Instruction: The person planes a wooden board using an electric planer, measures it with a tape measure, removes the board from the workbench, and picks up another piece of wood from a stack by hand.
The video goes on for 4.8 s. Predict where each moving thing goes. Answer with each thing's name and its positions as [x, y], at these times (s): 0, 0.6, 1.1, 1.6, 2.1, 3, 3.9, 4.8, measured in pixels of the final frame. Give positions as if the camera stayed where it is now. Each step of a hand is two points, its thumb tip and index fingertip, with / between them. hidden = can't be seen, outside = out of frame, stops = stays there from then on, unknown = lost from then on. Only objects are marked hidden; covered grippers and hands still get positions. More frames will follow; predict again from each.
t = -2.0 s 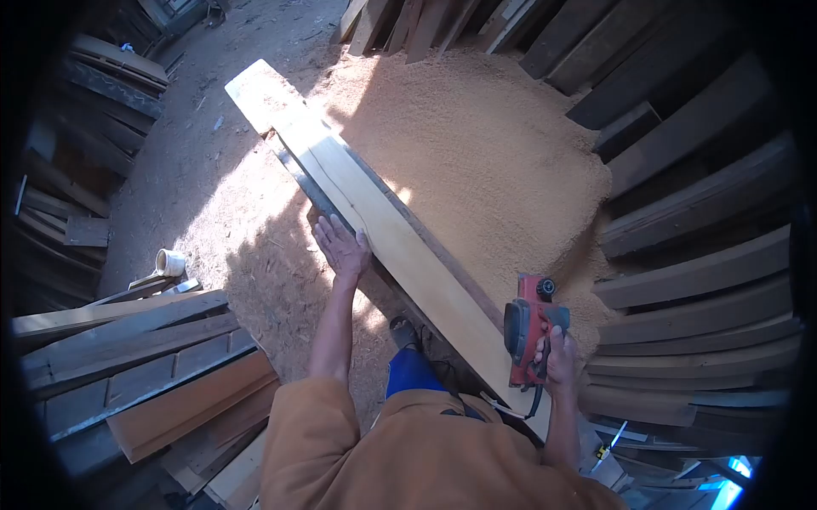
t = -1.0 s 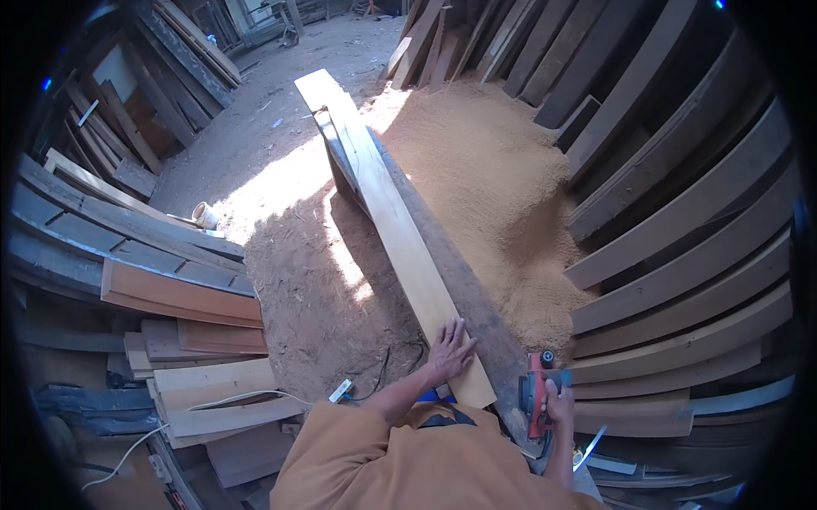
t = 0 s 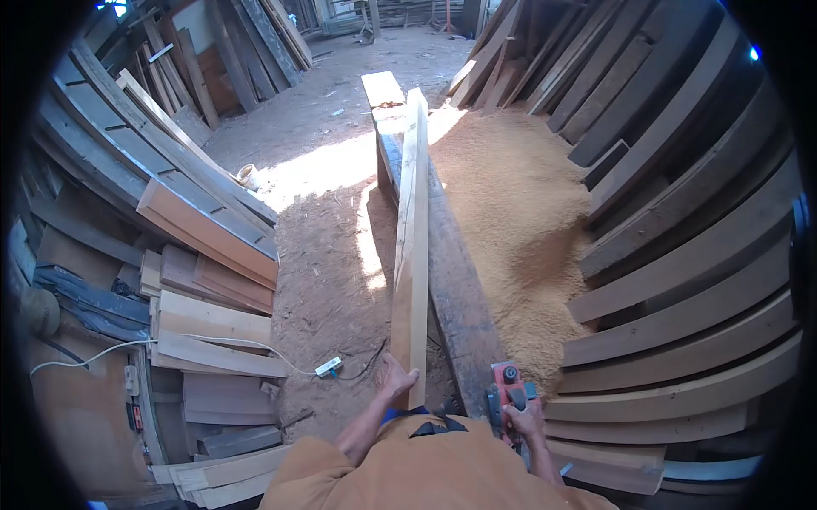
long pale wooden board: [412, 242] [420, 253] [415, 265] [401, 248] [407, 252] [389, 265] [403, 246] [409, 245]
red electric planer: [509, 399] [502, 394] [478, 405] [478, 405] [478, 405] [478, 405] [478, 405] [505, 409]
left hand: [417, 371]/[388, 360] [418, 382]/[391, 366] [407, 403]/[394, 397] [340, 444]/[340, 449] [333, 464]/[338, 470] [333, 412]/[327, 403] [406, 386]/[382, 370] [405, 385]/[387, 366]
right hand: [507, 408]/[513, 408] [502, 406]/[505, 406] [487, 359]/[499, 347] [396, 356]/[427, 326] [410, 343]/[440, 320] [395, 384]/[405, 368] [468, 359]/[477, 346] [511, 429]/[519, 411]

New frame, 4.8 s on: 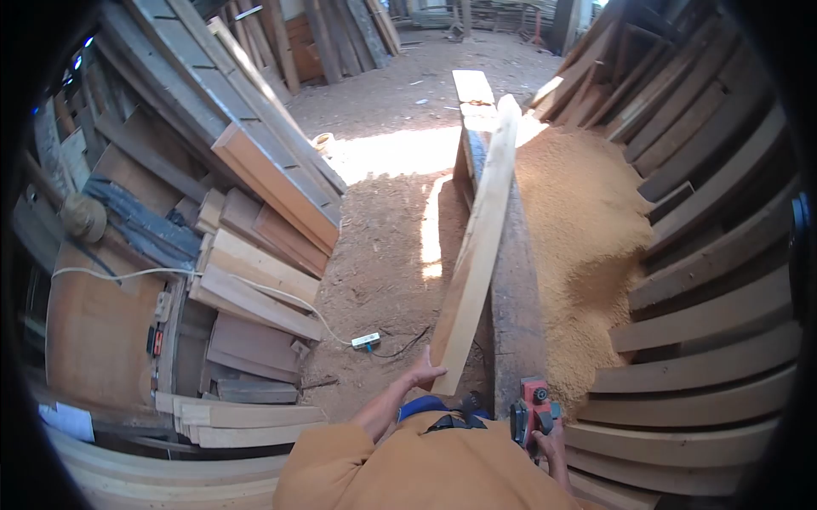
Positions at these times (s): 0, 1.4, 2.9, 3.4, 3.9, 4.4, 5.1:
long pale wooden board: [483, 236] [572, 183] [580, 194] [563, 194] [504, 252] [484, 269] [489, 256]
left hand: [447, 368]/[434, 346] [544, 229]/[588, 226] [531, 234]/[580, 218] [514, 231]/[565, 218] [486, 344]/[498, 348] [453, 355]/[454, 364] [450, 368]/[442, 368]
right hand: [533, 435]/[545, 420] [582, 286]/[632, 224] [568, 277]/[626, 207] [544, 279]/[616, 200] [501, 358]/[512, 348] [572, 411]/[574, 409] [523, 491]/[540, 491]

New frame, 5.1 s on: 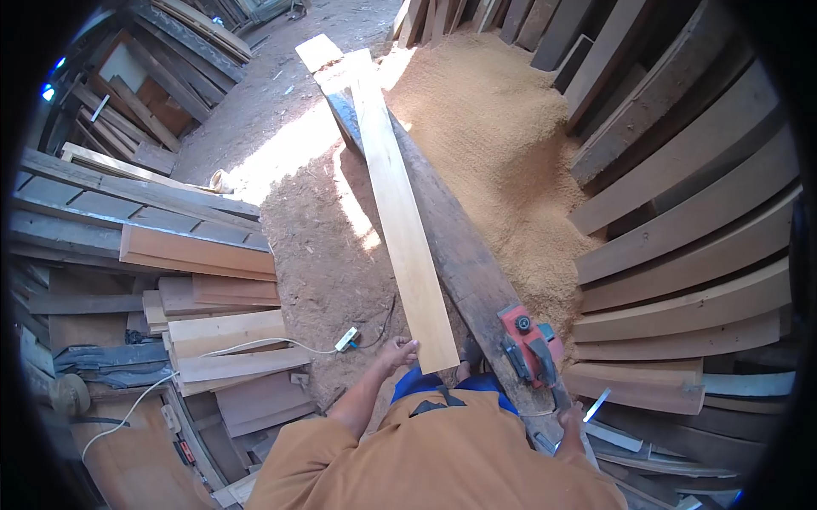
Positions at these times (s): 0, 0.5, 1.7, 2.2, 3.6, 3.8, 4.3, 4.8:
long pale wooden board: [397, 210] [402, 227] [395, 219] [403, 231] [398, 223] [391, 233] [377, 209] [349, 176]
yellow tape measure: hidden hidden [439, 357] [470, 327] [476, 317] [467, 325] [476, 316] [570, 321]
left hand: [417, 340]/[412, 342] [428, 365]/[421, 360] [439, 355]/[441, 352] [415, 342]/[414, 342] [420, 342]/[438, 340] [406, 351]/[447, 344] [400, 350]/[452, 346] [343, 304]/[428, 249]
right hand: [560, 413]/[577, 405] [556, 416]/[575, 412] [440, 363]/[440, 337] [480, 336]/[471, 320] [477, 322]/[477, 299] [470, 331]/[470, 310] [472, 320]/[478, 296] [560, 322]/[577, 301]

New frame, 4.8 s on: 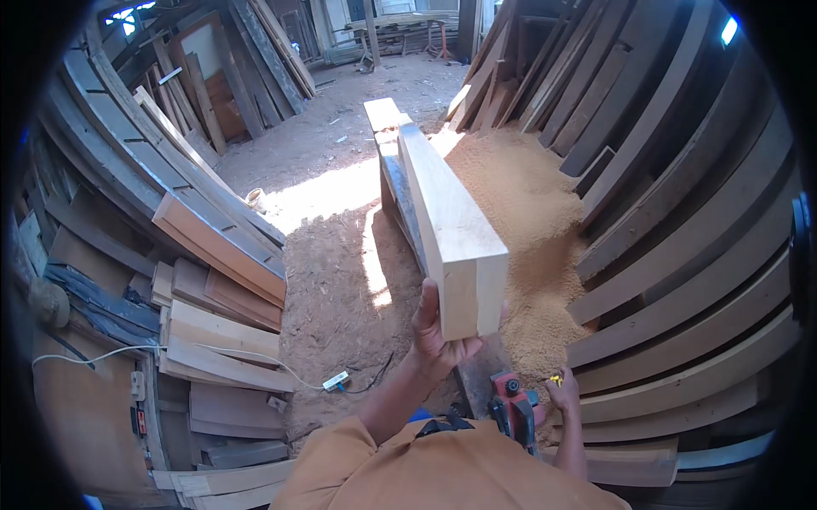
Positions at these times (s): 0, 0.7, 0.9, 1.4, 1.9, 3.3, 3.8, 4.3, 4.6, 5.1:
long pale wooden board: [447, 210] [463, 178] [462, 182] [451, 202] [423, 244] [426, 225] [417, 229] [424, 232] [436, 228] [443, 239]
left hand: [420, 287]/[478, 269] [449, 220]/[492, 204] [445, 230]/[485, 214] [425, 245]/[470, 233] [418, 361]/[446, 357] [393, 346]/[374, 328] [357, 330]/[346, 314] [334, 314]/[325, 294] [328, 304]/[318, 281] [322, 285]/[317, 266]
right hand: [547, 384]/[564, 369] [534, 445]/[542, 441] [533, 445]/[541, 441] [558, 389]/[569, 383] [428, 363]/[444, 343] [440, 363]/[447, 357] [452, 370]/[482, 358] [450, 361]/[478, 359] [455, 361]/[463, 365] [483, 292]/[508, 283]

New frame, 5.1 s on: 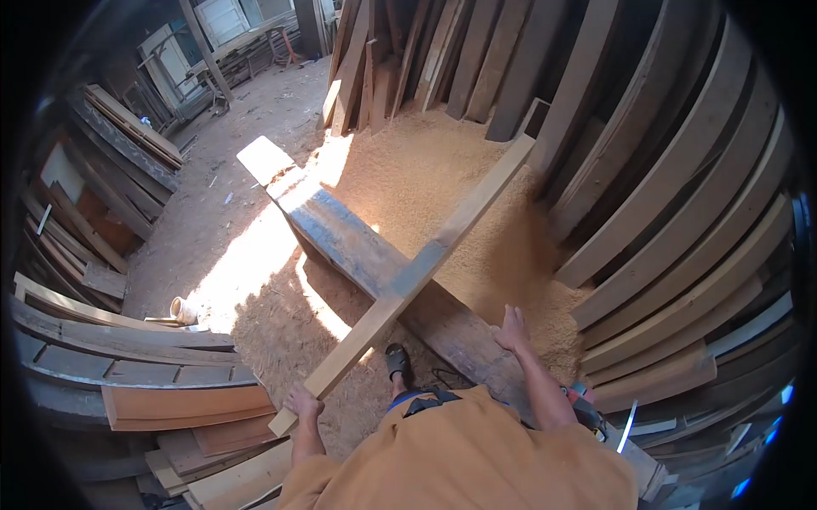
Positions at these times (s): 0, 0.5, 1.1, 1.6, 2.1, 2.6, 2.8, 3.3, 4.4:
long pale wooden board: [408, 283] [420, 304] [399, 315] [351, 272] [355, 249] [369, 264] [375, 270] [369, 256] [373, 247]
left hand: [317, 405]/[298, 387] [290, 360]/[268, 341] [311, 327]/[320, 316] [275, 241]/[292, 231] [318, 222]/[335, 227] [338, 222]/[324, 224] [344, 229]/[333, 231] [389, 335]/[379, 334] outside
right hand: [493, 329]/[510, 305] [497, 268]/[488, 240] [492, 288]/[487, 272] [449, 306]/[453, 283] [430, 324]/[448, 302] [418, 309]/[438, 296] [421, 310]/[439, 295] [480, 354]/[492, 331] [478, 359]/[482, 335]

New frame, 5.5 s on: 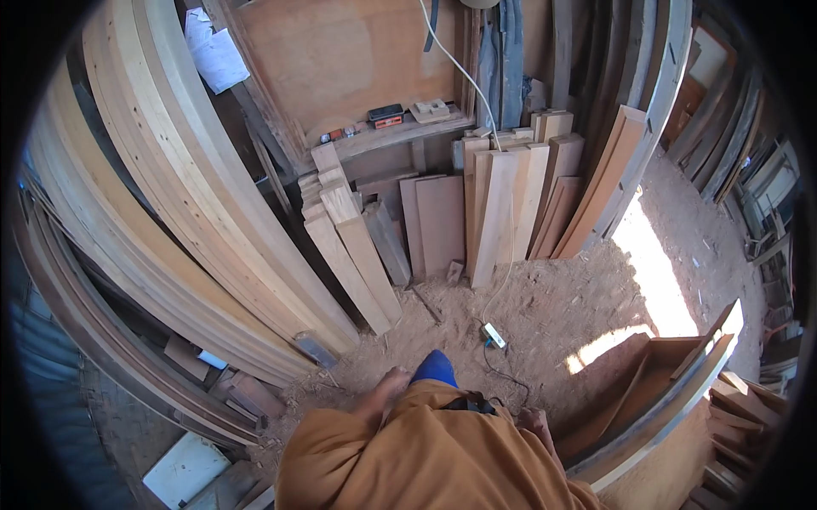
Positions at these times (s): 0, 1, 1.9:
left hand: [411, 375]/[408, 381] [389, 214]/[372, 204] [399, 228]/[386, 210]
right hand: [517, 418]/[519, 418] [482, 363]/[482, 366] [468, 307]/[467, 316]

